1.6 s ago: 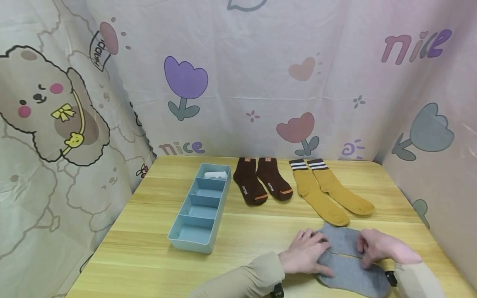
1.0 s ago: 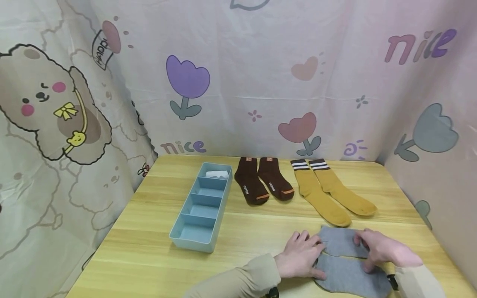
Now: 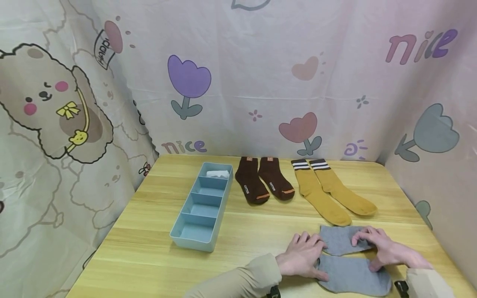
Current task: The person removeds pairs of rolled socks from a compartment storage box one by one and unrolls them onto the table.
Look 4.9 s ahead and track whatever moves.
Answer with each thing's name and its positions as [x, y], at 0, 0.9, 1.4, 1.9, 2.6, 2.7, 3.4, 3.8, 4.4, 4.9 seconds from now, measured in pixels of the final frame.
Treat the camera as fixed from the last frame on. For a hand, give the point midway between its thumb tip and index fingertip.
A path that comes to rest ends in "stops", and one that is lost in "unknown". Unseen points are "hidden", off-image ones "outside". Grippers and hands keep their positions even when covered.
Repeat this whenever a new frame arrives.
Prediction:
white ankle sock: [218, 174] [218, 174] [218, 174] [218, 174] [218, 174] [218, 174] [213, 182] [215, 183] [216, 177] [232, 191]
light blue compartment storage box: [203, 205] [203, 205] [203, 205] [203, 205] [206, 215] [207, 216] [208, 219] [208, 218] [207, 218] [196, 211]
gray ankle sock: [343, 240] [361, 238] stops
left hand: [327, 268] [275, 223] [194, 184] [187, 191] [187, 203] [188, 205] [189, 207] [189, 207] [187, 206] [176, 200]
right hand: [364, 261] [323, 223] [285, 199] [257, 191] [221, 177] [215, 177] [207, 185] [209, 187] [209, 180] [220, 191]

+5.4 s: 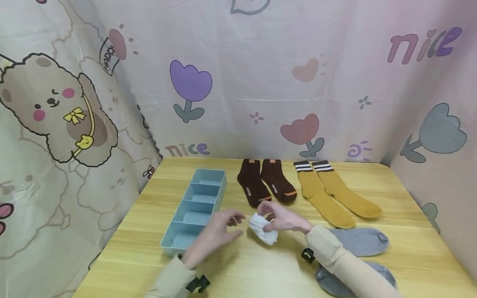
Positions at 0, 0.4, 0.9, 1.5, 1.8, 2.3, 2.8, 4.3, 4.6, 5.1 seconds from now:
white ankle sock: [263, 229] [268, 239] [269, 239] [271, 240] [269, 242] [268, 243] [267, 246] [269, 240] [269, 240] [266, 238]
left hand: [236, 226] [257, 240] [259, 240] [259, 248] [261, 253] [259, 255] [256, 256] [252, 256] [250, 253] [250, 251]
right hand: [257, 227] [262, 237] [268, 241] [270, 241] [270, 239] [268, 237] [267, 240] [269, 222] [270, 221] [277, 227]

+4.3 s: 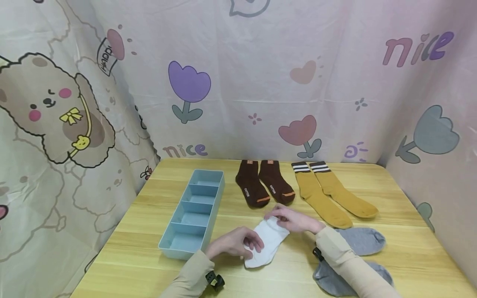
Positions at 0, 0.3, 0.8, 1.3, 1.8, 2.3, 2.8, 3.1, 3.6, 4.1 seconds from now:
white ankle sock: [268, 240] [268, 240] [265, 238] [262, 234] [257, 237] [250, 239] [253, 236] [263, 231] [284, 231] [284, 233]
white ankle sock: hidden hidden hidden [256, 248] [250, 249] [244, 253] [253, 252] stops
left hand: [251, 257] [249, 254] [249, 251] [239, 230] [230, 221] [227, 220] [231, 219] [239, 216] [259, 219] [251, 218]
right hand: [268, 222] [268, 221] [275, 227] [279, 239] [271, 251] [263, 257] [267, 253] [280, 249] [301, 245] [304, 238]

